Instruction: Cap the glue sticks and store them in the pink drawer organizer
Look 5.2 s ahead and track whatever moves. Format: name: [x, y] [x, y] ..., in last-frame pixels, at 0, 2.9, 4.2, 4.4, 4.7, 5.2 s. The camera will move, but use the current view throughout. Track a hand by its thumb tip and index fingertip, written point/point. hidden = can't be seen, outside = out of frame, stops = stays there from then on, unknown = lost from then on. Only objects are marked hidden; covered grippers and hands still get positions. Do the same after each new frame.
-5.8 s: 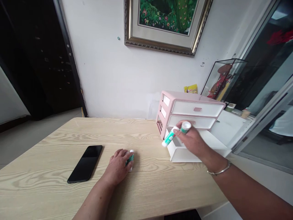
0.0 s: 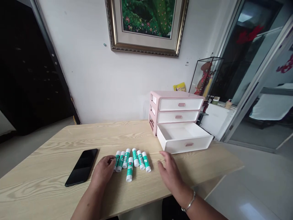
green and white glue stick: [117, 159] [117, 159] [118, 154] [129, 155] [134, 157] [139, 160]
left hand: [114, 159]/[116, 158] [112, 163]/[111, 161] [122, 154]/[120, 153] [131, 156]/[129, 153] [137, 161]/[136, 155] [142, 162]/[142, 157]
right hand: [162, 160]/[161, 151] [155, 170]/[161, 185] [142, 147]/[143, 153] [143, 147]/[140, 149] [139, 150]/[138, 154] [140, 151]/[137, 153]

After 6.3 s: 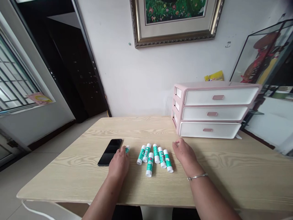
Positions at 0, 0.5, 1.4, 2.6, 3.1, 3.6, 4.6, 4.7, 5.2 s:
green and white glue stick: [141, 155] [141, 155] [143, 152] [159, 159] [162, 165] [165, 164] [135, 155] [135, 155] [132, 156]
left hand: [126, 153]/[126, 148] [125, 154]/[123, 153] [140, 152]/[138, 151] [162, 163]/[160, 159] [165, 165]/[163, 172] [162, 165]/[162, 175] [134, 158]/[131, 157] [133, 158]/[131, 157] [131, 157]/[127, 159]
right hand: [176, 143]/[176, 143] [175, 150]/[174, 147] unknown

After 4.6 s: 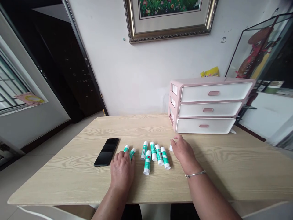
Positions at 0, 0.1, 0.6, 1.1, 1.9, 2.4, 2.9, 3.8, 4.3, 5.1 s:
green and white glue stick: [144, 150] [144, 150] [144, 150] [144, 150] [143, 147] [158, 155] [161, 160] [134, 155] [132, 154] [135, 157]
left hand: [131, 157]/[128, 156] [130, 157]/[128, 156] [128, 156]/[124, 159] [141, 153]/[141, 151] [139, 150]/[141, 145] [154, 160]/[158, 152] [165, 162]/[163, 165] [133, 159]/[133, 152] [131, 160]/[131, 156] [148, 162]/[145, 159]
right hand: [173, 140]/[174, 139] [173, 140]/[174, 139] [174, 140]/[175, 140] [174, 142]/[174, 143] [169, 137]/[168, 141] [160, 142]/[158, 148] [163, 150]/[159, 152] [181, 134]/[178, 135] [178, 141]/[179, 138] [176, 138]/[174, 140]

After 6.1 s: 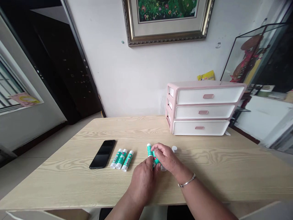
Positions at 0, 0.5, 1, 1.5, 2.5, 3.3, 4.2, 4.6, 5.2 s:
green and white glue stick: [156, 162] [157, 166] [160, 179] [138, 159] [130, 157] [128, 158] stops
green and white glue stick: [149, 151] [149, 151] [149, 151] [149, 151] [149, 151] [148, 151] [144, 147] [147, 152] [143, 155]
left hand: [157, 164]/[156, 163] [158, 164]/[159, 172] [156, 176]/[159, 187] [136, 161]/[135, 158] [129, 158]/[128, 154] [147, 160]/[149, 154] [142, 149]/[141, 150] [140, 149]/[140, 147] [149, 156]/[149, 157]
right hand: [155, 150]/[151, 152] [154, 155]/[151, 156] [174, 138]/[170, 139] [174, 138]/[170, 139] [177, 137]/[177, 137] [178, 142]/[177, 141] [163, 140]/[161, 141] [152, 152]/[150, 151] [150, 153]/[149, 150]

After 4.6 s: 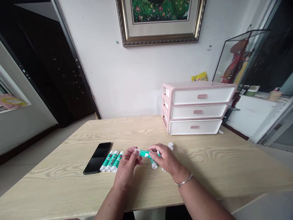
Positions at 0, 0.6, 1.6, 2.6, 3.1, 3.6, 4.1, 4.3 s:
green and white glue stick: [145, 154] [141, 157] [145, 172] [134, 160] [128, 165] stops
green and white glue stick: [153, 162] [153, 162] [153, 162] [153, 162] [153, 155] [150, 153] [153, 158] [154, 161]
white glue stick cap: hidden hidden [176, 139] hidden hidden hidden [174, 147] [174, 147]
left hand: [137, 150]/[137, 148] [147, 157]/[147, 158] [150, 173]/[150, 175] [132, 162]/[133, 157] [154, 157]/[149, 157] [148, 156]/[147, 157] [156, 161]/[156, 156] [160, 162]/[158, 159]
right hand: [149, 153]/[147, 152] [148, 155]/[147, 151] [177, 135]/[173, 135] unknown

